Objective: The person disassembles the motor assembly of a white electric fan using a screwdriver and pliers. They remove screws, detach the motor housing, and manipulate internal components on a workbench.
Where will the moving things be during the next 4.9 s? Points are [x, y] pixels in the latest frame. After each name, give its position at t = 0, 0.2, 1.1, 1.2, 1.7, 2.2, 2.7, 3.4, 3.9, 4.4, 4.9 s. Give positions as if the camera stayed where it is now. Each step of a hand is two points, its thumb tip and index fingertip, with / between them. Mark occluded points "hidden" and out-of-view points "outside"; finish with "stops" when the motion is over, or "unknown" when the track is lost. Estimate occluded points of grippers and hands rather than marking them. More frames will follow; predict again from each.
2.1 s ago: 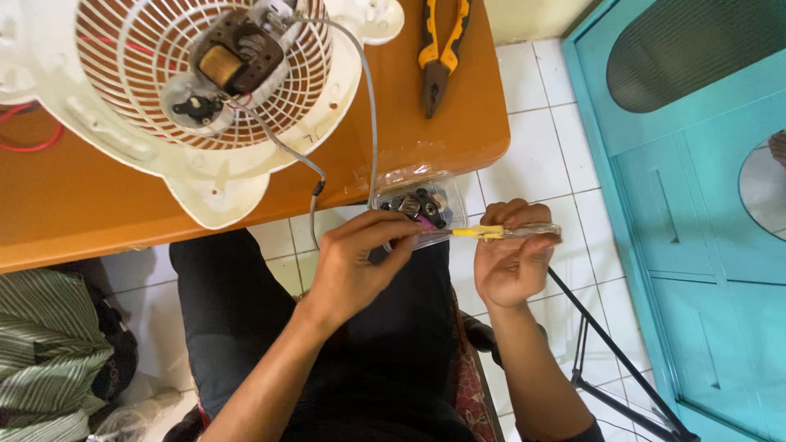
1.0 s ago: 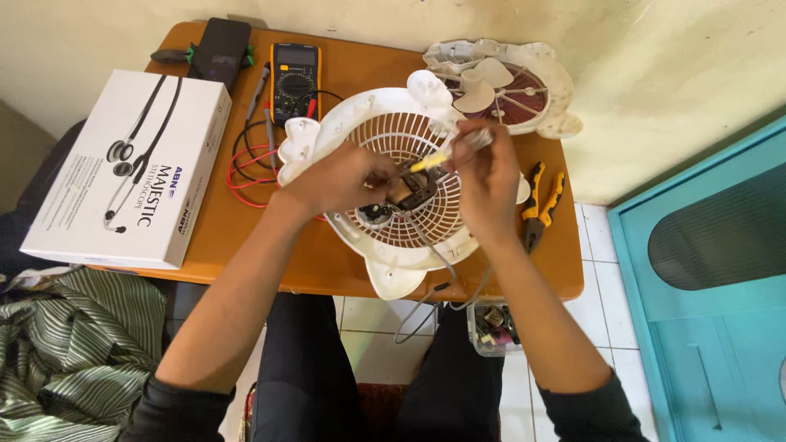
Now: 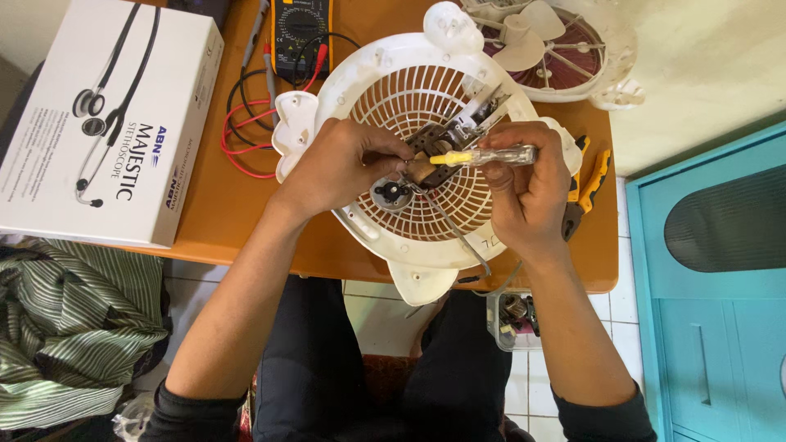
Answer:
yellow screwdriver with clear handle: [473, 157] [469, 156] [454, 154] [453, 153] [457, 156] [516, 127] [534, 119] [530, 125] [530, 127] [524, 137] [523, 138]
left hand: [401, 168]/[409, 153] [397, 169]/[407, 154] [391, 174]/[400, 164] [388, 172]/[401, 163] [386, 172]/[403, 150] [382, 186]/[403, 157] [380, 190]/[392, 175] [374, 192]/[376, 184] [381, 174]/[397, 175] [378, 175]/[393, 175] [380, 181]/[390, 180]
right hand: [490, 164]/[501, 140] [481, 164]/[494, 141] [454, 161]/[472, 129] [454, 162]/[472, 129] [458, 161]/[478, 132] [543, 125]/[548, 116] [567, 118]/[569, 108] [567, 122]/[565, 116] [568, 125]/[563, 118] [554, 136]/[554, 123] [555, 135]/[554, 122]

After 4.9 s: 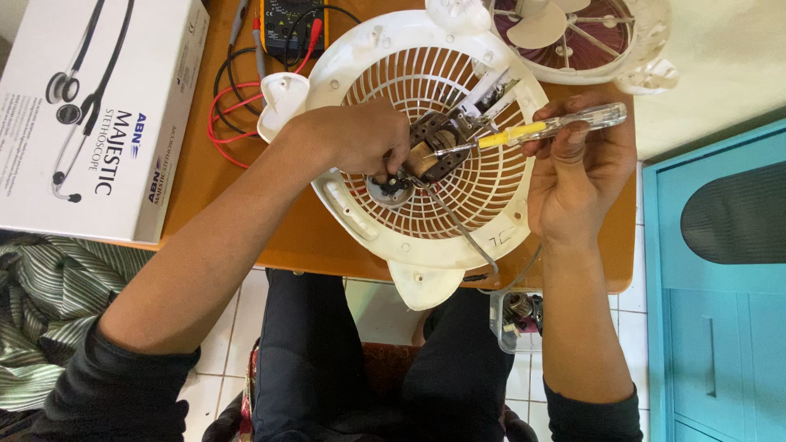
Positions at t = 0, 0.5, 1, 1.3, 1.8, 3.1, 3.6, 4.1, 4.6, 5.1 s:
yellow screwdriver with clear handle: [536, 130] [540, 128] [534, 125] [533, 126] [530, 127] [519, 132] [455, 148] [391, 139] stops
left hand: [378, 173]/[388, 172] [379, 180]/[388, 172] [377, 176]/[386, 172] [378, 179]/[386, 174] [371, 193]/[388, 179] [378, 185]/[398, 178] [360, 126]/[369, 111] [351, 153]/[372, 148] [348, 155]/[364, 159] [350, 154]/[366, 158]
right hand: [572, 128]/[571, 112] [578, 125]/[577, 113] [572, 123]/[572, 109] [572, 124]/[571, 110] [566, 126]/[568, 112] [556, 134]/[554, 114] [462, 149]/[476, 124] [380, 156]/[386, 122] [376, 157]/[382, 124] [377, 159]/[378, 125]

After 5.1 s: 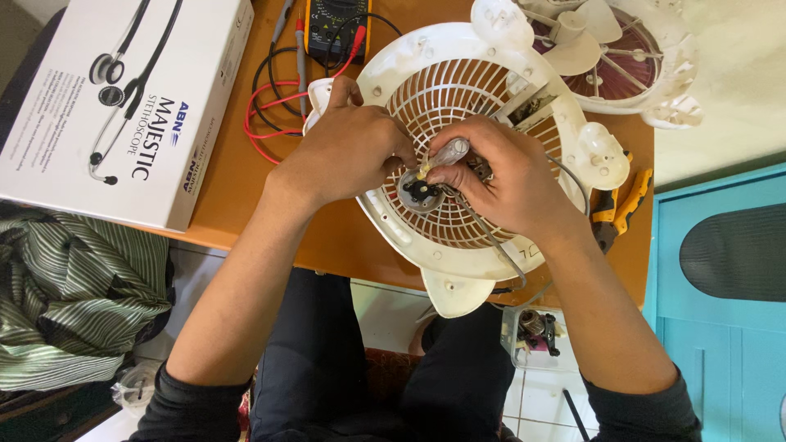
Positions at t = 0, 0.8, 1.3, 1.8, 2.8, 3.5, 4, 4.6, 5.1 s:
yellow screwdriver with clear handle: [442, 157] [433, 164] [424, 160] [434, 151] [425, 169] [414, 171] [416, 178] [412, 175] [418, 181]
left hand: [394, 166]/[410, 171] [400, 169]/[412, 168] [410, 171]/[419, 153] [410, 186]/[418, 161] [410, 188]/[412, 170] [401, 186]/[409, 162] [411, 189]/[415, 169] [405, 184]/[411, 175] [402, 187]/[406, 178]
right hand: [429, 177]/[436, 145] [421, 183]/[425, 154] [418, 176]/[412, 141] [431, 154]/[436, 122] [418, 164]/[448, 162] [426, 179]/[431, 171] [416, 178]/[438, 178] [403, 193]/[418, 187] [430, 197]/[445, 194]

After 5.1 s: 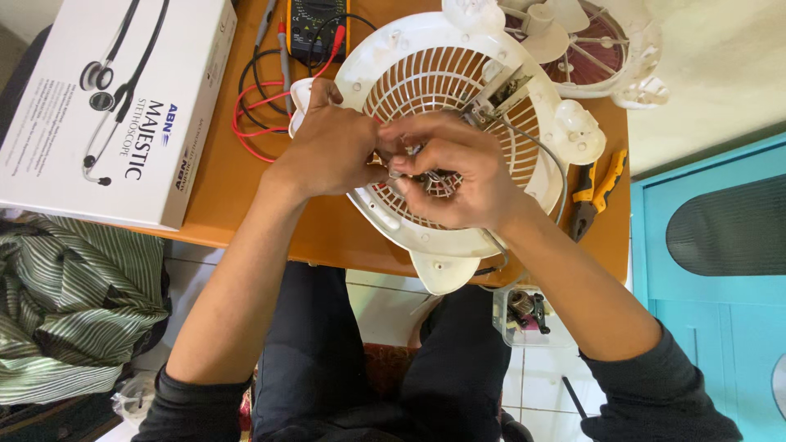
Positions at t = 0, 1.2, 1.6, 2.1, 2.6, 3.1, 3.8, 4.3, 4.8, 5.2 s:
yellow screwdriver with clear handle: [398, 167] [405, 160] [399, 160] [405, 154] [397, 157] [395, 159] [394, 160] [406, 159] [406, 154] [400, 151]
left hand: [386, 178]/[389, 169] [397, 173]/[402, 162] [388, 176]/[397, 160] [389, 176]/[400, 162] [385, 179]/[388, 159] [385, 183]/[394, 161] [387, 178]/[388, 159] [392, 181]/[395, 166] [394, 180]/[395, 170] [387, 183]/[393, 145]
right hand: [411, 182]/[424, 178] [404, 159]/[435, 154] [405, 167]/[426, 165] [409, 159]/[429, 156] [404, 168]/[404, 152] [390, 175]/[427, 167] [397, 170]/[415, 168] [405, 175]/[438, 166] [400, 171]/[436, 167] [410, 163]/[422, 154]

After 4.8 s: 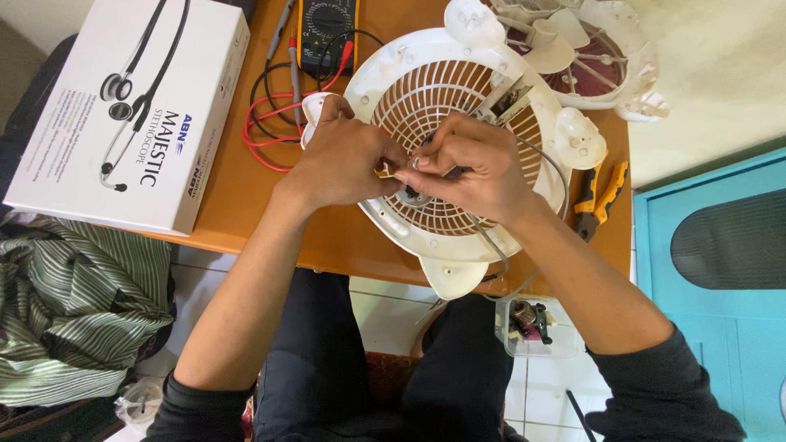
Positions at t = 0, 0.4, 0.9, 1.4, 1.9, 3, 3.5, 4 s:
yellow screwdriver with clear handle: [413, 163] [407, 160] hidden hidden hidden hidden [431, 184] [446, 206]
white fan housing with motor: [451, 149] [448, 146] [451, 147] [461, 143] [457, 143] [457, 141] [461, 127] [459, 133]
left hand: [399, 188]/[400, 179] [393, 191]/[399, 155] [380, 175]/[343, 131] [401, 215]/[404, 176] [414, 229]/[418, 189] [425, 248]/[428, 208] [427, 248]/[427, 210] [422, 251]/[424, 217]
right hand: [407, 180]/[441, 176] [417, 172]/[428, 163] [431, 170]/[424, 167] [413, 183]/[419, 178] [434, 179]/[429, 163] [457, 207]/[450, 193] [424, 184]/[431, 192] [439, 215]/[447, 200]

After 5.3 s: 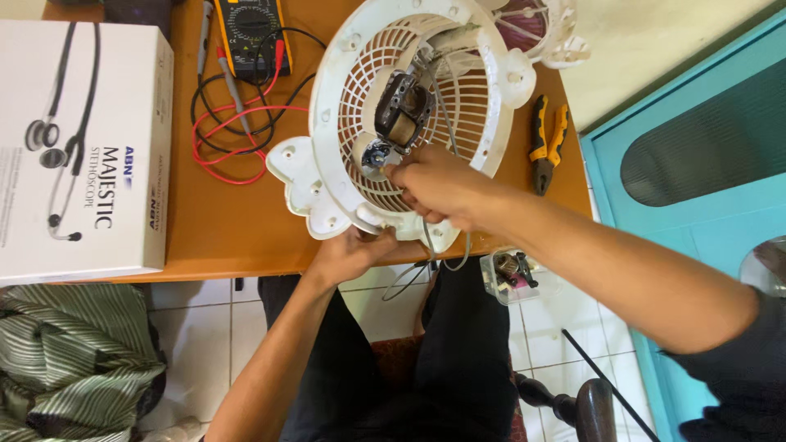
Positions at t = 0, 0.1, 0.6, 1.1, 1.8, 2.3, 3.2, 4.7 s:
yellow screwdriver with clear handle: [393, 171] [396, 173] [394, 173] [393, 174] [467, 168] [474, 170] [508, 170] hidden
white fan housing with motor: [410, 113] [411, 116] [413, 110] [410, 115] [394, 105] [394, 104] [390, 114] [371, 141]
left hand: [392, 237]/[394, 211] [394, 238]/[396, 213] [398, 237]/[404, 212] [393, 237]/[399, 207] [361, 202]/[347, 157] [337, 193]/[318, 152] [278, 176]/[249, 174] [379, 225]/[353, 181]
right hand: [381, 172]/[389, 185] [392, 182]/[405, 164] [403, 210]/[397, 180] [388, 175]/[398, 196] [453, 178]/[470, 150] [468, 176]/[481, 161] [498, 176]/[522, 155] [457, 101]/[434, 106]

